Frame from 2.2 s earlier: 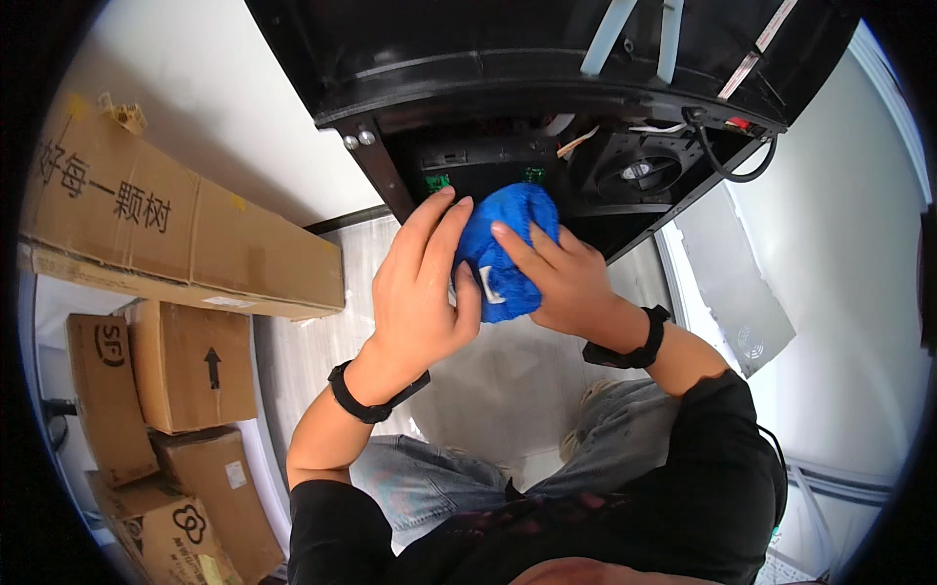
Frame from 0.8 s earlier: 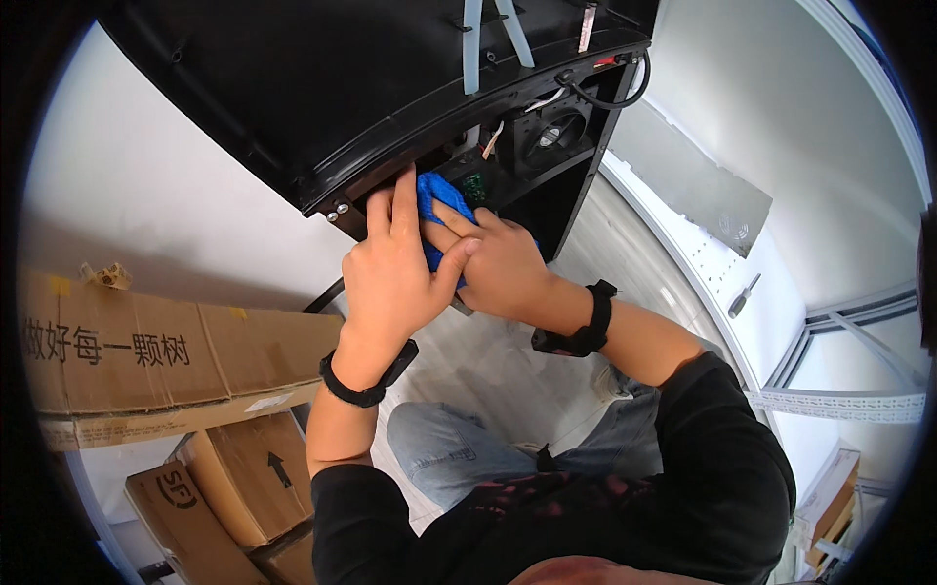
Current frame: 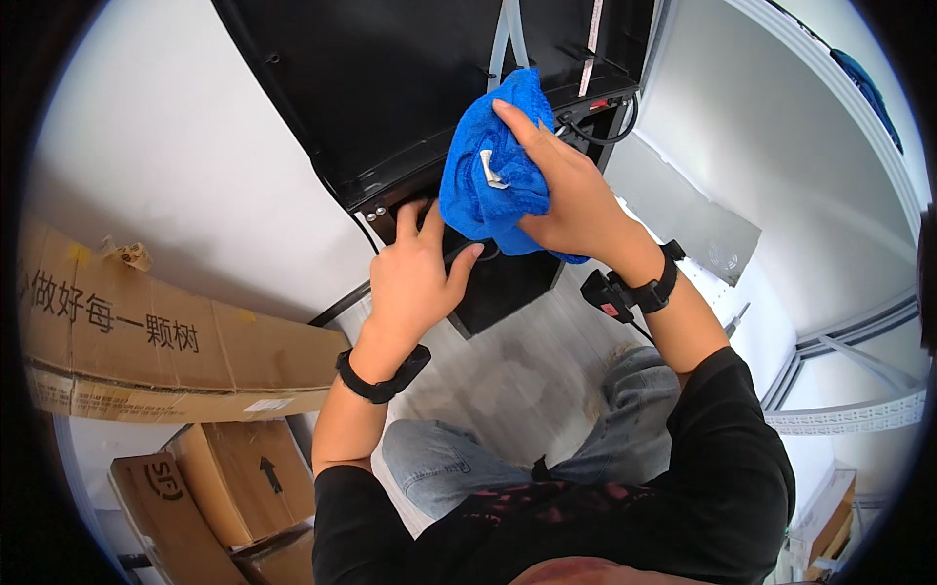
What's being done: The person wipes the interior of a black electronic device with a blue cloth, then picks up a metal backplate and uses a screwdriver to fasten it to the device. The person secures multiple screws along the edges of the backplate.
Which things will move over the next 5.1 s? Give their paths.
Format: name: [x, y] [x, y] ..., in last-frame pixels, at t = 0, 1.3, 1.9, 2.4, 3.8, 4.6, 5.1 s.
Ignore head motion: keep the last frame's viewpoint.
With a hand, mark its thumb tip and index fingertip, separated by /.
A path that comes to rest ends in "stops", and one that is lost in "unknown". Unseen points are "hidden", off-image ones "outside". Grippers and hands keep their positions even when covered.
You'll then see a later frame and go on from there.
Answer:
blue cleaning cloth: [495, 164] [516, 161] [611, 129] [618, 138] [539, 203] [568, 221] [543, 216]
left hand: [472, 251]/[441, 204] [442, 219]/[426, 166] [536, 192]/[533, 135] [519, 180]/[531, 118] [514, 180]/[524, 149] [497, 198]/[527, 150] [496, 199]/[525, 150]
right hand: [522, 206]/[504, 102] [548, 197]/[531, 133] [629, 154]/[607, 78] [636, 164]/[623, 91] [555, 221]/[530, 185] [573, 239]/[580, 176] [564, 249]/[547, 197]

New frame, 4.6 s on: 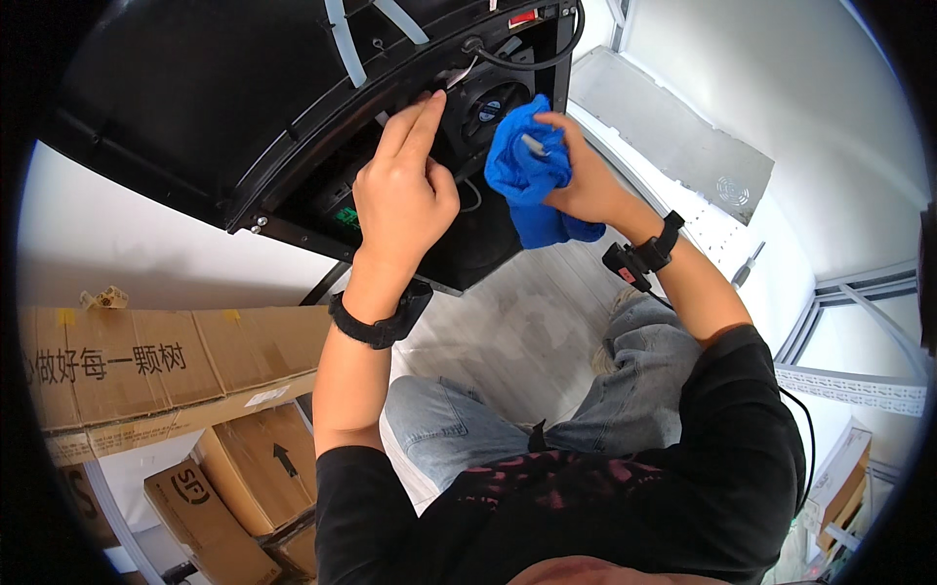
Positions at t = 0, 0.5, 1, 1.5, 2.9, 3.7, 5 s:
blue cleaning cloth: [530, 168] [491, 169] [478, 186] [497, 181] [490, 156] [499, 193] [509, 197]
left hand: [421, 160]/[444, 96] [418, 163]/[442, 96] [418, 163]/[443, 97] [421, 164]/[443, 98] [422, 165]/[444, 95] [425, 166]/[445, 95] [441, 176]/[436, 113]
right hand: [540, 188]/[537, 112] [526, 204]/[488, 147] [511, 197]/[468, 166] [528, 203]/[490, 153] [503, 182]/[491, 96] [508, 206]/[482, 130] [509, 210]/[480, 140]

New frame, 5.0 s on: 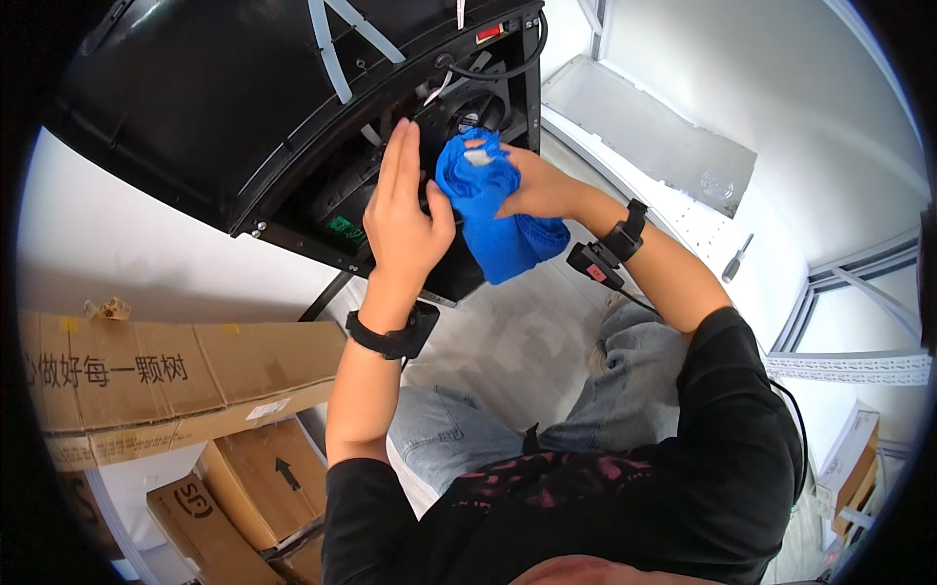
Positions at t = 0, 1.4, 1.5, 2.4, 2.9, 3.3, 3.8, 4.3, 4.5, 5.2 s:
blue cleaning cloth: [490, 202] [538, 187] [554, 196] hidden hidden hidden hidden hidden hidden hidden
left hand: [426, 185]/[418, 126] [463, 234]/[457, 204] [521, 266]/[489, 207] unknown
right hand: [492, 214]/[462, 151] [550, 221]/[537, 134] [568, 242]/[561, 146] unknown

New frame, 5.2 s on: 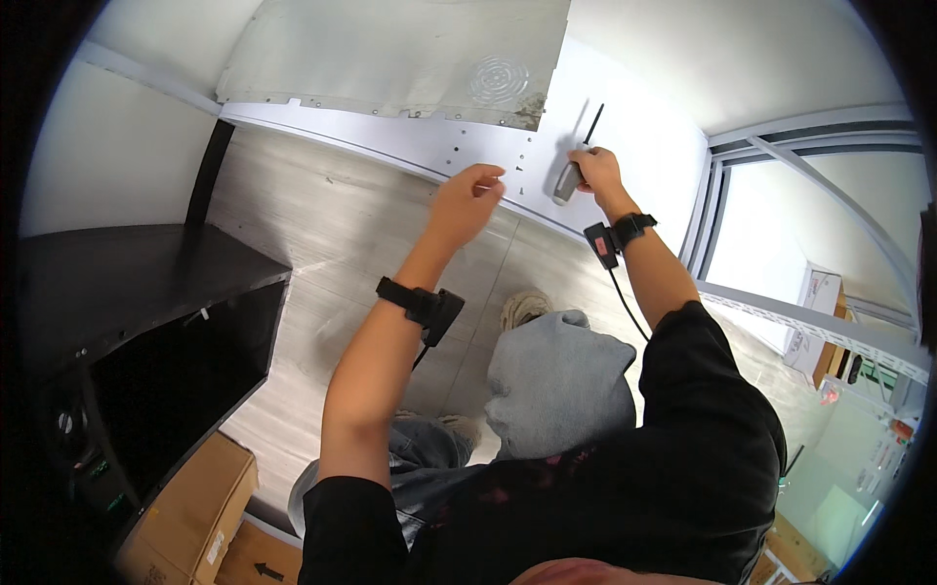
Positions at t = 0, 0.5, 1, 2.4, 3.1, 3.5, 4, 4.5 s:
gray-handled screwdriver: [578, 155] [543, 129] [471, 127] [254, 163] [175, 218] [164, 326] [186, 510] [197, 517]
vented metal backplate: [403, 51] [403, 51] [403, 51] outside [333, 71] [306, 182] [205, 325] [223, 340]
left hand: [500, 188]/[498, 171] [543, 176]/[535, 155] [497, 125]/[498, 132] [281, 171]/[291, 166] [177, 219]/[170, 186] [157, 328]/[155, 302] [172, 509]/[185, 502] [183, 510]/[193, 504]
right hand: [569, 153]/[576, 163] [565, 100]/[557, 108] [545, 93]/[551, 96] outside unknown

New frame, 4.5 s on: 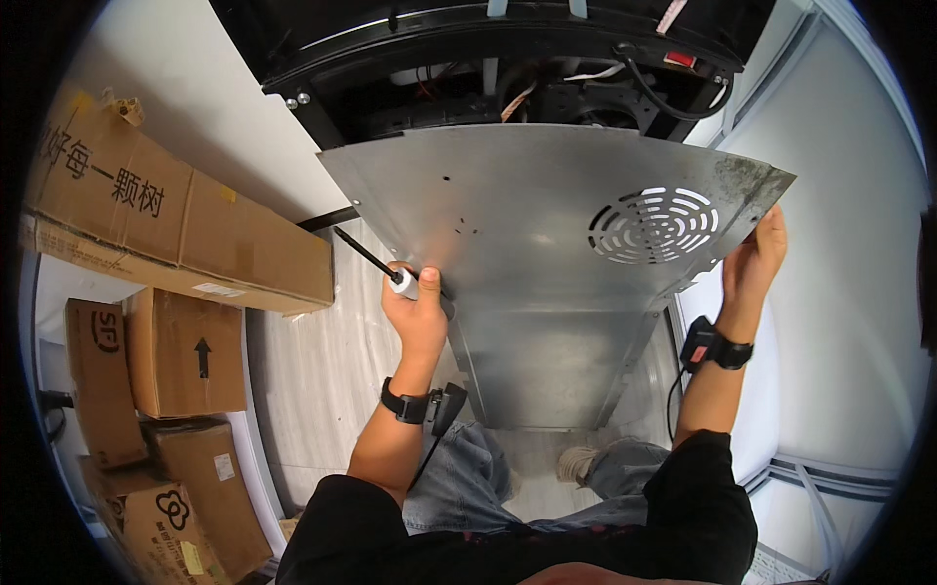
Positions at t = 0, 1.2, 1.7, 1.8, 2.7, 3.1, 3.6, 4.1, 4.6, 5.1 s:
gray-handled screwdriver: [398, 279] [386, 244] [383, 239] [383, 238] [367, 231] stops
vented metal backplate: [545, 256] [523, 220] [518, 212] [520, 213] [520, 202] [517, 193] [497, 187] [495, 185] [499, 184] [516, 190]
left hand: [430, 265]/[418, 273] [418, 228]/[408, 239] [415, 222]/[403, 234] [413, 220]/[403, 233] [398, 208]/[386, 216] [393, 211]/[384, 217] stops
right hand: [767, 210]/[753, 188] [679, 162]/[687, 163] [675, 160]/[686, 161] [677, 159]/[687, 160] [710, 155]/[712, 152] [703, 143]/[703, 140] [688, 131]/[690, 122] [682, 127]/[682, 119] [680, 122]/[680, 116] [673, 117]/[684, 111]

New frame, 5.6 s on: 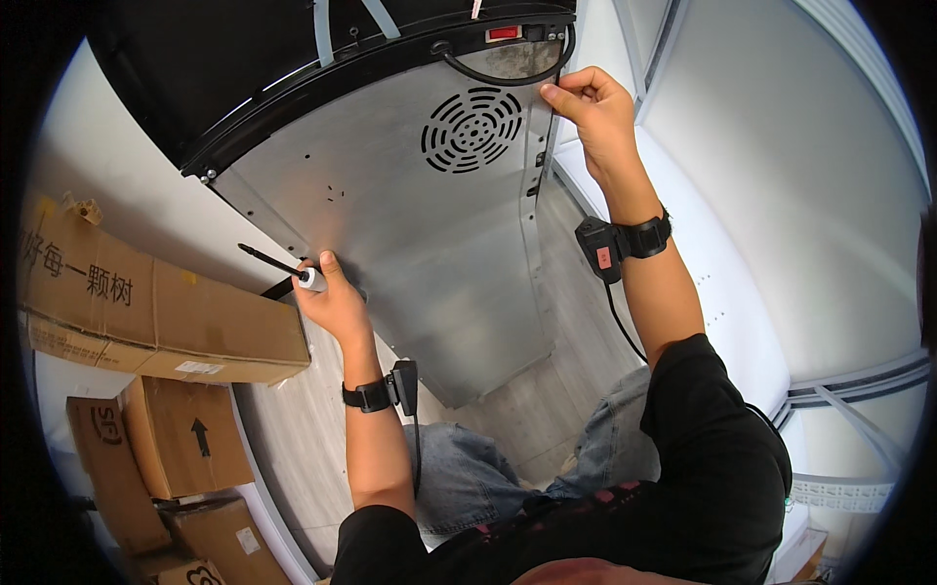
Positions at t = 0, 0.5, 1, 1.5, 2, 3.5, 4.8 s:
gray-handled screwdriver: [305, 275] [313, 283] [320, 280] [326, 266] [380, 268] [685, 248] [411, 323]
small dark screw: hidden hidden hidden hidden hidden [644, 219] [358, 320]
left hand: [322, 251]/[318, 258] [328, 256]/[314, 261] [346, 251]/[299, 228] [351, 241]/[299, 215] [411, 238]/[380, 207] [649, 222]/[646, 221] [357, 329]/[357, 322]
right hand: [543, 90]/[555, 86] [547, 88]/[559, 84] [553, 88]/[564, 85] [549, 91]/[561, 84] [586, 103]/[588, 95] [676, 256]/[676, 256] [451, 341]/[451, 333]

